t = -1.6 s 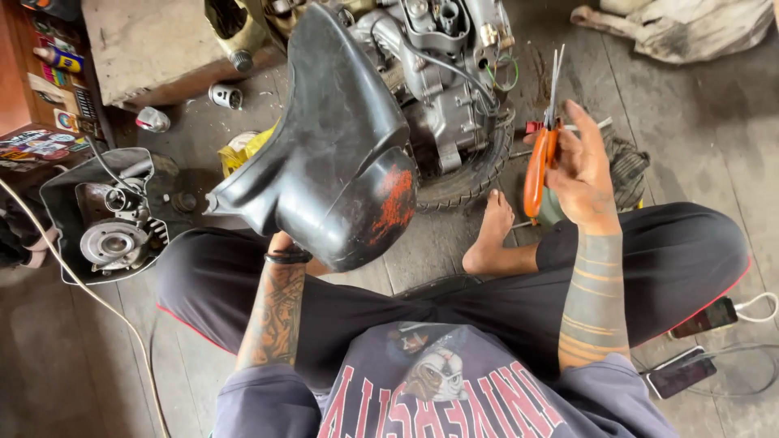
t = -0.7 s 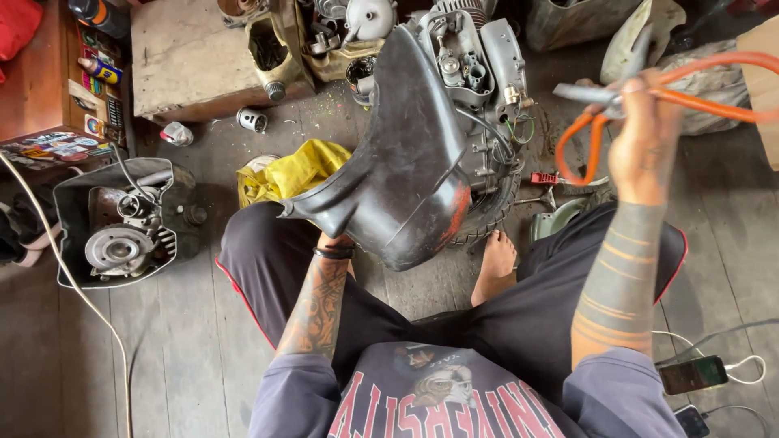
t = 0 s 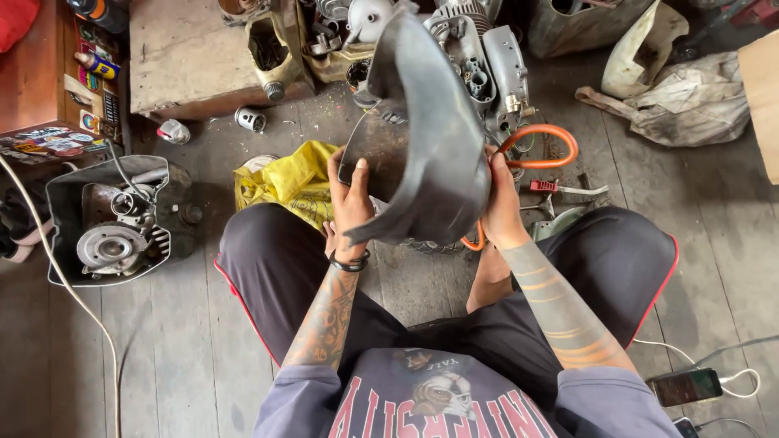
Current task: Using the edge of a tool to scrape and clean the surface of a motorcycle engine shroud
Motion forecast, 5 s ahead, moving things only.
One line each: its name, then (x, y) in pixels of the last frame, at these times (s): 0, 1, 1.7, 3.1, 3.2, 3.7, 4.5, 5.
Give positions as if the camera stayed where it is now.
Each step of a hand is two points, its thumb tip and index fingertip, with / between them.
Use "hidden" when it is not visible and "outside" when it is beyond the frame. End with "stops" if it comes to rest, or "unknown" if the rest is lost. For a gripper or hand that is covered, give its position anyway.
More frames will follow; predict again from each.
black plastic engine shroud: (426, 146) (411, 138) (381, 169) (394, 155) (395, 158) (396, 148) stops
orange-handled scissors: (505, 164) (500, 170) (515, 190) (493, 189) (487, 187) (476, 186) (474, 185) (475, 179)
left hand: (365, 160)/(347, 141) (397, 213)/(390, 177) (360, 222)/(364, 202) (411, 215)/(406, 189) (412, 215)/(406, 193) (418, 198)/(419, 194) (427, 205)/(428, 193) (422, 206)/(424, 194)
right hand: (502, 154)/(481, 145) (489, 167)/(474, 158) (479, 202)/(483, 194) (464, 200)/(477, 202) (463, 197)/(479, 205) (464, 189)/(465, 188) stops

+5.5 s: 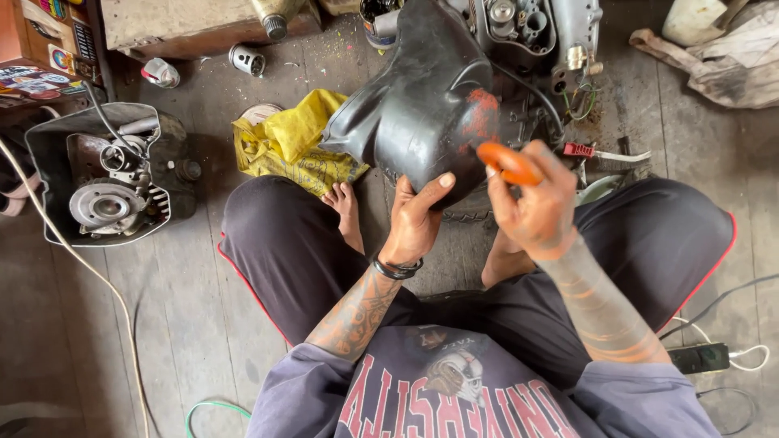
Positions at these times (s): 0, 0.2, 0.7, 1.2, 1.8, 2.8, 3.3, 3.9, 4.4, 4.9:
orange-handled scissors: (504, 162) (504, 160) (503, 161) (510, 154) (497, 167) (504, 162) (511, 151) (495, 171) (488, 173) (500, 161)

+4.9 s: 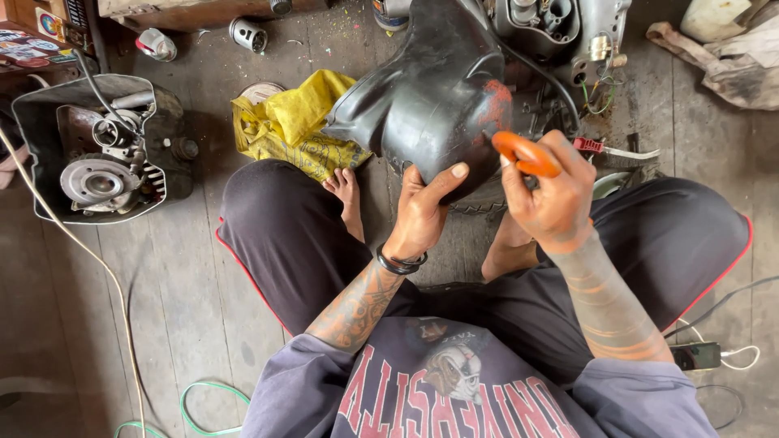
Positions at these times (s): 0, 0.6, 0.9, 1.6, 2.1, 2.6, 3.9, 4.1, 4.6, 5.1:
orange-handled scissors: (520, 152) (521, 152) (514, 162) (511, 158) (510, 157) (512, 151) (510, 158) (506, 165) (508, 163) (519, 153)

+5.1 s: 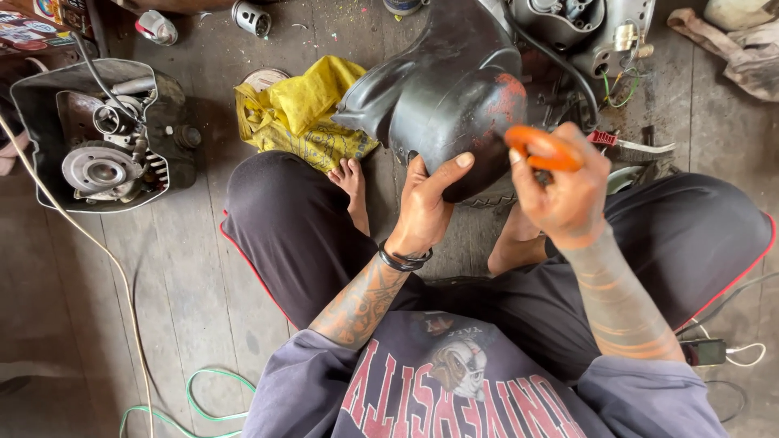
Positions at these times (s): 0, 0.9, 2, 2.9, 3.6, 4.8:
black plastic engine shroud: (443, 89) (441, 88) (444, 90) (450, 95) (459, 91) (458, 88)
orange-handled scissors: (536, 147) (527, 150) (513, 154) (509, 150) (534, 149) (541, 124)
left hand: (468, 156)/(472, 148) (468, 154)/(471, 151) (465, 144)/(462, 150) (470, 135)/(463, 151) (473, 144)/(467, 157) (480, 152)/(470, 158)
right hand: (514, 144)/(518, 148) (511, 143)/(516, 148) (507, 147)/(515, 147) (507, 144)/(509, 147) (520, 144)/(528, 154) (528, 136)/(530, 135)

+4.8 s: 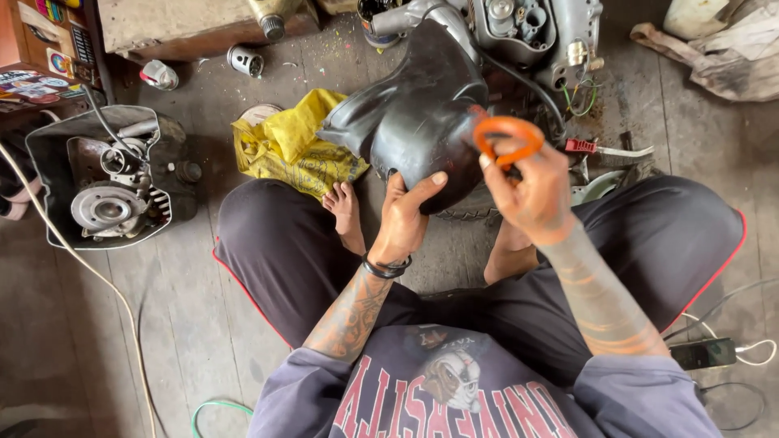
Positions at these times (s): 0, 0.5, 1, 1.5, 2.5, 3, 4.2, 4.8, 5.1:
black plastic engine shroud: (420, 117) (405, 110) (452, 158) (472, 151) (464, 144) (460, 137) (448, 147) stops
orange-handled scissors: (503, 140) (550, 140) (582, 124) (546, 148) (556, 166) (556, 157) (541, 159) stops
left hand: (447, 170)/(439, 177) (421, 165)/(418, 161) (458, 188)/(438, 167) (465, 198)/(451, 180) (477, 206)/(480, 186) (473, 204)/(475, 184) (462, 196)/(462, 178) stops
right hand: (492, 152)/(495, 151) (537, 133)/(546, 107) (532, 164)/(538, 152) (536, 173)/(540, 167) (530, 168)/(535, 164) (528, 174)/(529, 181) (518, 171)/(521, 173) (516, 166)/(519, 166) (511, 169)/(514, 173)

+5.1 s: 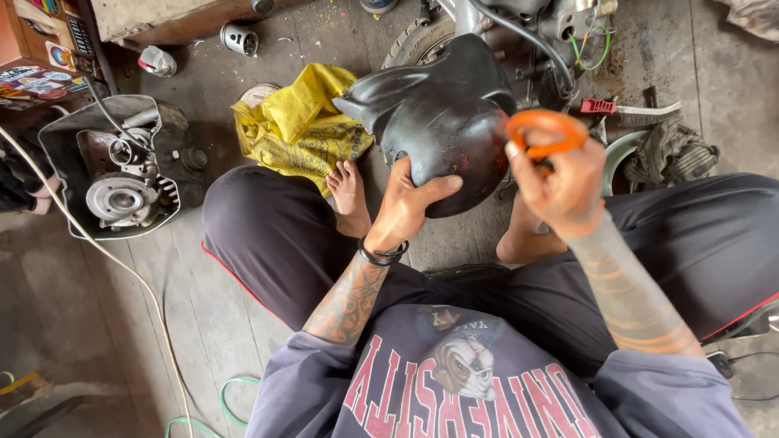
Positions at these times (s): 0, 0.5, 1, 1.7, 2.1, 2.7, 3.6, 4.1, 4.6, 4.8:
black plastic engine shroud: (437, 123) (434, 122) (436, 121) (438, 119) (438, 124) (435, 121) (437, 121) (440, 114) (442, 115) (436, 104)
orange-handled scissors: (537, 135) (517, 158) (521, 147) (539, 131) (531, 138) (527, 145) (527, 147) (543, 133) (543, 126) (525, 158)
left hand: (458, 178)/(454, 162) (458, 176)/(456, 161) (459, 175)/(458, 158) (456, 173)/(452, 155) (454, 174)/(451, 158) (454, 174)/(448, 159) (454, 177)/(452, 159) (459, 186)/(459, 170) (467, 196)/(471, 181) (464, 198)/(473, 184)

